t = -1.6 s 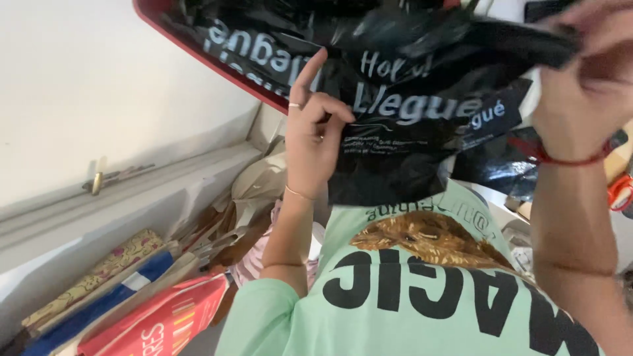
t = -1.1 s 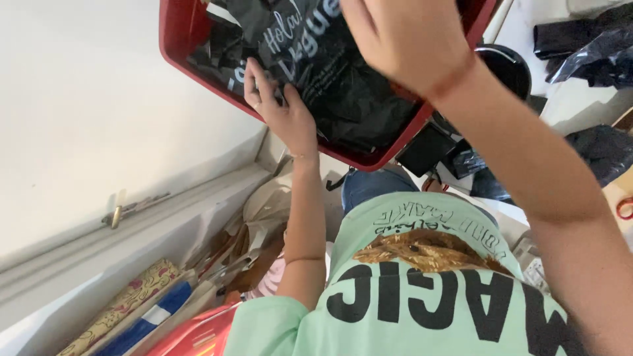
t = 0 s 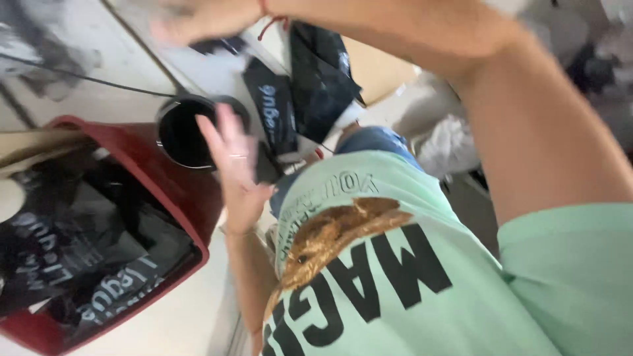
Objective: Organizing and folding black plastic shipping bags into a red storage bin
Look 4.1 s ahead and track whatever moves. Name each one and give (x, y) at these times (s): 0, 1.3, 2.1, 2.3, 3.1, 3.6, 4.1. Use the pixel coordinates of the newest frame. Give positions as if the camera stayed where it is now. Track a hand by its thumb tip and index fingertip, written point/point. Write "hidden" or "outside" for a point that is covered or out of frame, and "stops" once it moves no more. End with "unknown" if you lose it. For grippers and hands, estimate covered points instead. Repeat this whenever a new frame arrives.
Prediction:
small folded black shipping bag: (271, 107) (291, 114) (243, 149) (213, 180) (89, 244) (87, 229) (87, 230)
black shipping bag with white strip: (321, 79) (321, 79) (321, 79) (321, 79) (321, 79) (321, 79) (312, 68)
left hand: (253, 180)/(215, 118) (279, 149)/(267, 140) (262, 182)/(244, 192) (231, 198)/(219, 213) (25, 307)/(3, 329) (60, 213)/(5, 223) (257, 29)/(240, 15)
right hand: (241, 62)/(227, 29) (315, 88)/(306, 78) (262, 156)/(242, 137) (224, 191)/(202, 187) (103, 253)/(106, 257) (247, 140)/(222, 135) (321, 33)/(324, 12)

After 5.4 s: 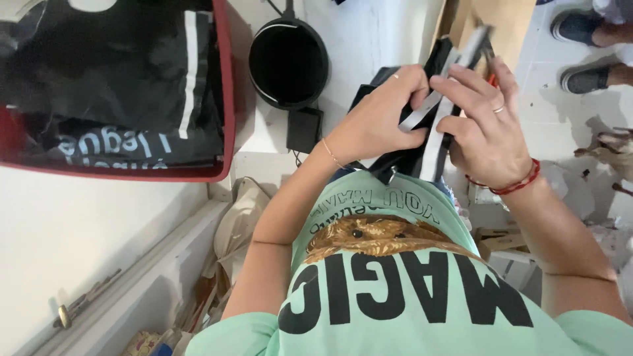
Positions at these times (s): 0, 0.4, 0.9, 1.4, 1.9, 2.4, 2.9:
black shipping bag with white strip: (415, 124) (288, 107) (161, 70) (155, 87) (107, 78) stops
folded black plastic bag: outside outside outside outside outside (434, 63) (396, 102)
left hand: (418, 130)/(411, 106) (253, 161)/(240, 160) outside (79, 63)/(29, 66) (146, 76)/(133, 62) (453, 123)/(431, 54) (310, 142)/(298, 128)
right hand: (455, 112)/(440, 119) (272, 151)/(310, 113) (63, 117)/(12, 84) (383, 27)/(376, 19) outside (440, 105)/(454, 87) (462, 80)/(468, 56)

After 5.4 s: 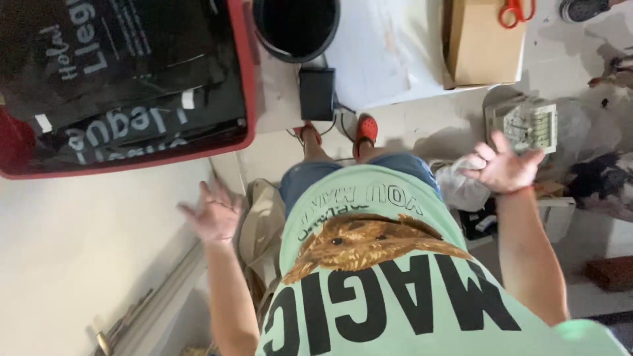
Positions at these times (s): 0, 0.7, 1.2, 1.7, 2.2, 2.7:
left hand: (202, 193)/(211, 182) (293, 211)/(289, 179) (516, 183)/(517, 167) (465, 102)/(461, 81) (400, 146)/(398, 138) (332, 167)/(319, 147)
right hand: (507, 155)/(474, 124) (566, 165)/(543, 138) (494, 111)/(484, 94) (470, 93)/(525, 95) (614, 92)/(543, 90) (505, 104)/(495, 79)

